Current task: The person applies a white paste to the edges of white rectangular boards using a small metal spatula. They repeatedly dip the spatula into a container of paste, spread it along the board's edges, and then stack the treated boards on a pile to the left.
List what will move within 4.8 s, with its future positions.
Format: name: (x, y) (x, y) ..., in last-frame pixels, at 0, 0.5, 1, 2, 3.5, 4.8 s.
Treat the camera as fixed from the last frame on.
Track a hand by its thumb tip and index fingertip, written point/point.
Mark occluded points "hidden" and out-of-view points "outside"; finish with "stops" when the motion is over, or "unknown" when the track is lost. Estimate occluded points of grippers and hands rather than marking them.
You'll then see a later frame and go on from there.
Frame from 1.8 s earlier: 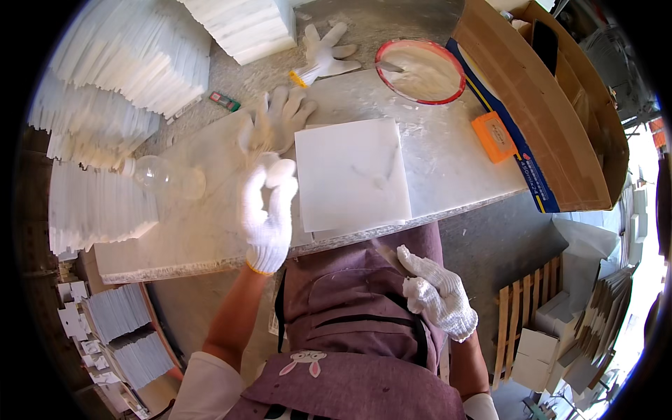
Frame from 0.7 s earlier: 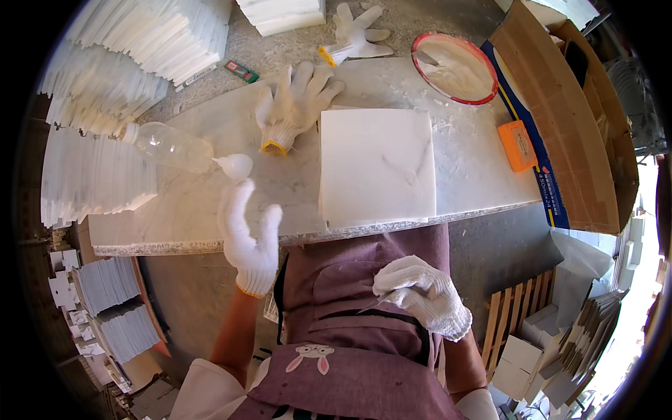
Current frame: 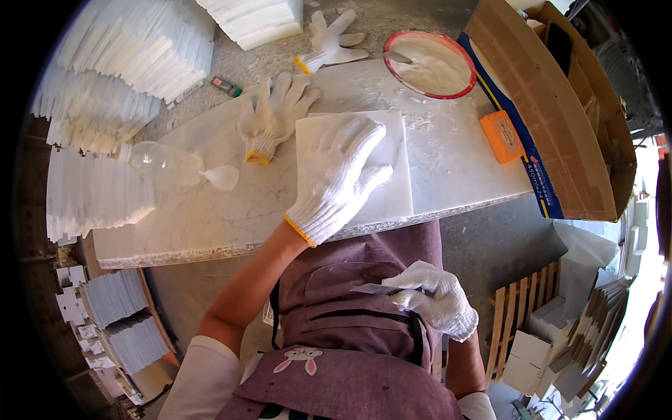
thin metal spatula blade: (372, 289) (393, 283) (441, 270) (383, 159) (360, 158) (357, 170)
left hand: (380, 175)/(377, 131) (367, 192)/(368, 142) (364, 195)/(353, 128) (371, 253)/(382, 226) (352, 222)/(360, 216) (351, 221)/(359, 213)
right hand: (394, 301)/(387, 282) (411, 297)/(404, 279) (443, 288)/(437, 272) (420, 181)/(415, 158) (400, 186)/(386, 155) (408, 180)/(386, 164)

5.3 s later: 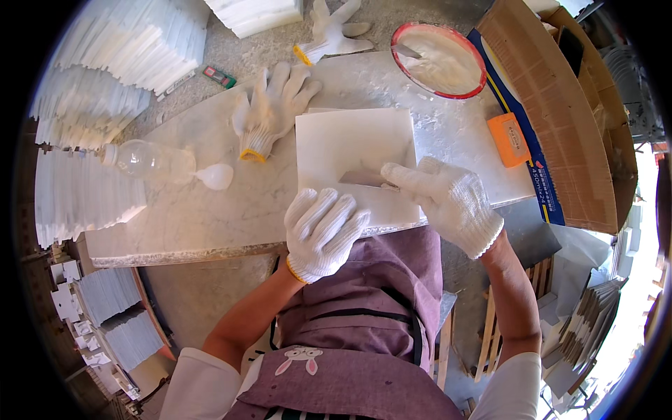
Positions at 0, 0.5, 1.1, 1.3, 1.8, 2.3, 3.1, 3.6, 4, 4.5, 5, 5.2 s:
thin metal spatula blade: (363, 178) (366, 158) (448, 218) (438, 227) (370, 227) (279, 232) (305, 219) (303, 228) (299, 231) (298, 240) stops
thin metal spatula blade: (407, 50) (407, 50) (407, 50) (407, 50) (407, 50) (414, 51) (298, 249) (303, 239) (284, 244) (302, 226) (302, 228) (296, 229)
left hand: (353, 222)/(361, 215) (356, 220)/(364, 212) (355, 251)/(364, 243) (370, 286)/(384, 272) (381, 274)/(388, 255) (306, 260)/(310, 252) (303, 252)/(309, 244) (293, 259)/(297, 254) (289, 261)/(292, 257) stops
right hand: (416, 188)/(393, 169) (418, 173)/(393, 153) (458, 251)/(457, 226) (440, 270)/(444, 236) (385, 272)/(394, 226) (419, 77)/(420, 55) (329, 260)/(334, 255) (327, 257)/(327, 247) (311, 275)/(302, 253) (325, 249)/(319, 227) stops

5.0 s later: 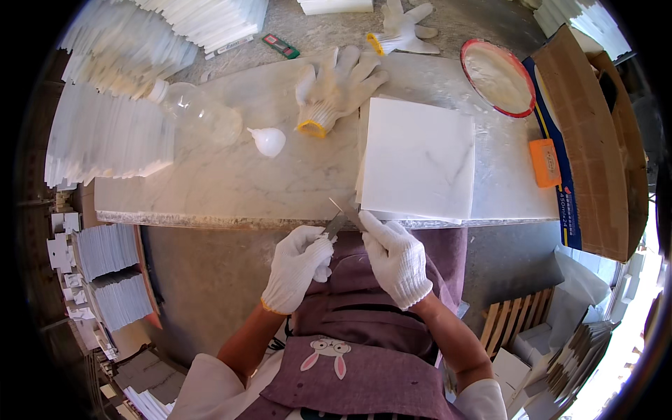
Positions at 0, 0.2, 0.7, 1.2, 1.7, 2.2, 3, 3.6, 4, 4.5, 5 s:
thin metal spatula blade: (337, 224) (336, 224) (341, 214) (331, 207) (326, 215) (342, 244) (369, 220) (454, 240) (521, 242) (532, 244) (514, 243)
thin metal spatula blade: (348, 211) (341, 212) (333, 215) (328, 227) (344, 208) (321, 216) (496, 89) stops
left hand: (326, 242)/(328, 241) (326, 241)/(327, 239) (327, 239)/(327, 238) (311, 236)/(310, 223) (310, 238)/(313, 221) (304, 264)/(303, 254) (339, 253)/(340, 238) (426, 278)/(426, 266) (443, 253)/(464, 225) (427, 341)/(459, 301) (422, 208)/(444, 164)
right hand: (367, 234)/(366, 211) (363, 237)/(360, 212) (359, 238)/(356, 213) (354, 248)/(351, 225) (358, 242)/(354, 218) (350, 260)/(353, 215) (518, 98)/(514, 87) (436, 275)/(441, 245) (502, 258)/(489, 248) (526, 259)/(518, 243) (502, 258)/(496, 244)

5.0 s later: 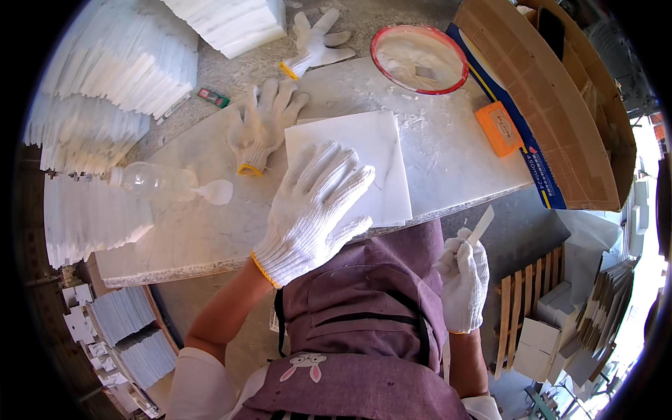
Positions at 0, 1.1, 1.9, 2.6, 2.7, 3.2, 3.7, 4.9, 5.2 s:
thin metal spatula blade: (481, 226) (467, 226) (466, 189) (418, 76) (416, 75) (416, 80) (411, 82) (415, 213) (404, 195)
left hand: (361, 220)/(368, 171) (380, 274)/(385, 230) (369, 268)/(376, 241) (254, 248)/(247, 235) (256, 248)/(250, 235) (264, 248)/(258, 235) (266, 248)/(260, 237) (278, 260)/(280, 252) (279, 260)/(281, 252)
right hand: (471, 245)/(463, 231) (455, 247)/(448, 237) (470, 217)/(471, 195) (438, 90)/(439, 79) (440, 90)/(439, 80) (440, 91)/(438, 82) (433, 88)/(425, 83) (431, 236)/(431, 215) (423, 221)/(428, 200)

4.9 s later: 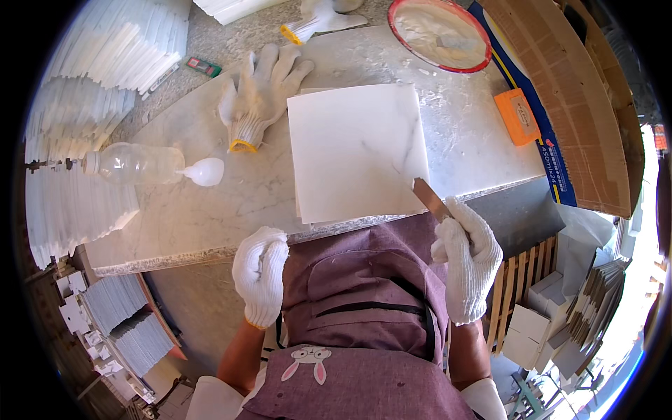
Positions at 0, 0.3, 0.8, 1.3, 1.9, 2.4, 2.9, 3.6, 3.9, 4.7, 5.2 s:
small white squeeze bottle: (206, 171) (206, 171) (206, 171) (201, 179) (267, 203) (318, 193) (321, 191) (320, 190) (320, 191) (285, 191) (296, 176)
thin metal spatula blade: (430, 199) (420, 180) (423, 239) (429, 205) (439, 188) (408, 173) (408, 150) (405, 148) (397, 173) (415, 193) (411, 184)
left hand: (276, 247)/(278, 238) (276, 247)/(278, 238) (220, 197)/(192, 185) (220, 174)/(214, 173) (290, 210)/(267, 188) (335, 203)/(326, 180) (341, 202)/(325, 175) (341, 200)/(327, 177) (341, 200)/(328, 177) (312, 201)/(296, 175) (307, 187)/(300, 159)
right hand: (447, 226)/(448, 203) (440, 209)/(446, 187) (446, 248)/(433, 231) (457, 223)/(459, 205) (449, 218)/(446, 188) (438, 192)/(424, 159) (439, 170)/(420, 144) (438, 171)/(418, 142) (435, 195)/(413, 171) (449, 216)/(432, 188) (444, 212)/(428, 182)

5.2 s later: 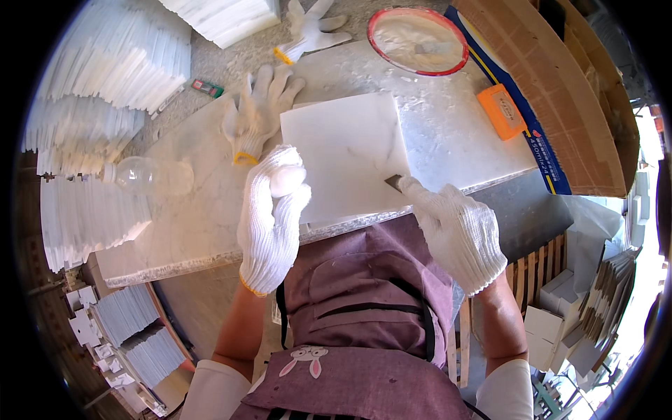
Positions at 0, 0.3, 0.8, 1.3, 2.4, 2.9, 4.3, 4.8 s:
small white squeeze bottle: (287, 181) (305, 168) (341, 158) (345, 158) (346, 159) (347, 159) (206, 195) (206, 195)
thin metal spatula blade: (396, 184) (429, 211) (419, 225) (425, 223) (423, 222) (423, 223) hidden (374, 284)
left hand: (299, 192)/(291, 167) (298, 174)/(297, 149) (315, 163)/(338, 138) (320, 163)/(340, 140) (318, 165)/(344, 144) (322, 164)/(345, 144) (223, 216)/(196, 205) (361, 207)/(337, 151)
right hand: (430, 208)/(412, 181) (442, 239)/(439, 209) (429, 250)/(430, 220) (434, 249)/(436, 221) (432, 249)/(434, 221) (432, 250)/(434, 222) (405, 269)/(396, 256) (401, 296)/(388, 275)

